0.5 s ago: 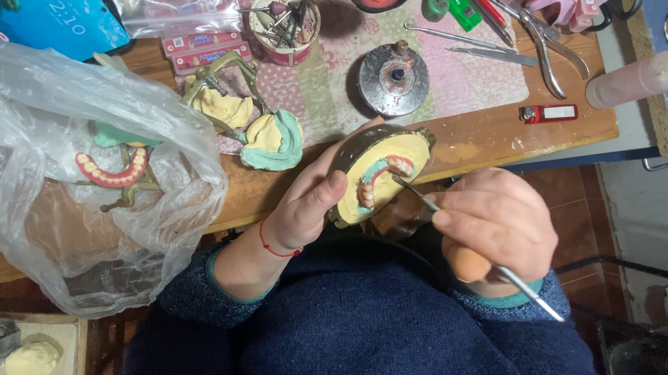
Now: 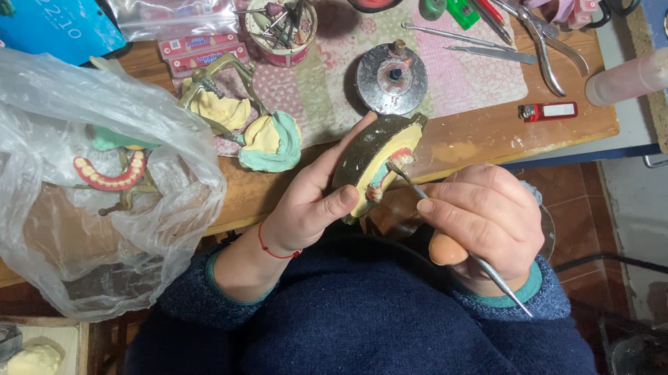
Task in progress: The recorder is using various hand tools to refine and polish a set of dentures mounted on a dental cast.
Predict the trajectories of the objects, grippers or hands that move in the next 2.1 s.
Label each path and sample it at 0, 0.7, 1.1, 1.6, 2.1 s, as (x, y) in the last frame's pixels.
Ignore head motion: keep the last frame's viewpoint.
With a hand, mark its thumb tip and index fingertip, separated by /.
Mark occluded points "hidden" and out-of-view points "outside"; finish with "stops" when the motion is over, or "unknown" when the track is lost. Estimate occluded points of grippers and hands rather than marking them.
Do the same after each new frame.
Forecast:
dental flask with yellow cast and denture: (378, 167) (380, 177) (376, 196) (378, 200) (377, 202)
long metal dental carving tool: (459, 239) (515, 176) (492, 156) (483, 153) (475, 152)
left hand: (355, 191)/(371, 119) (346, 182)/(375, 128) (340, 186)/(392, 151) (341, 190)/(392, 157) (338, 190)/(392, 157)
right hand: (420, 257)/(426, 199) (523, 181)/(491, 168) (510, 153)/(477, 161) (503, 146)/(473, 161) (495, 142)/(466, 161)

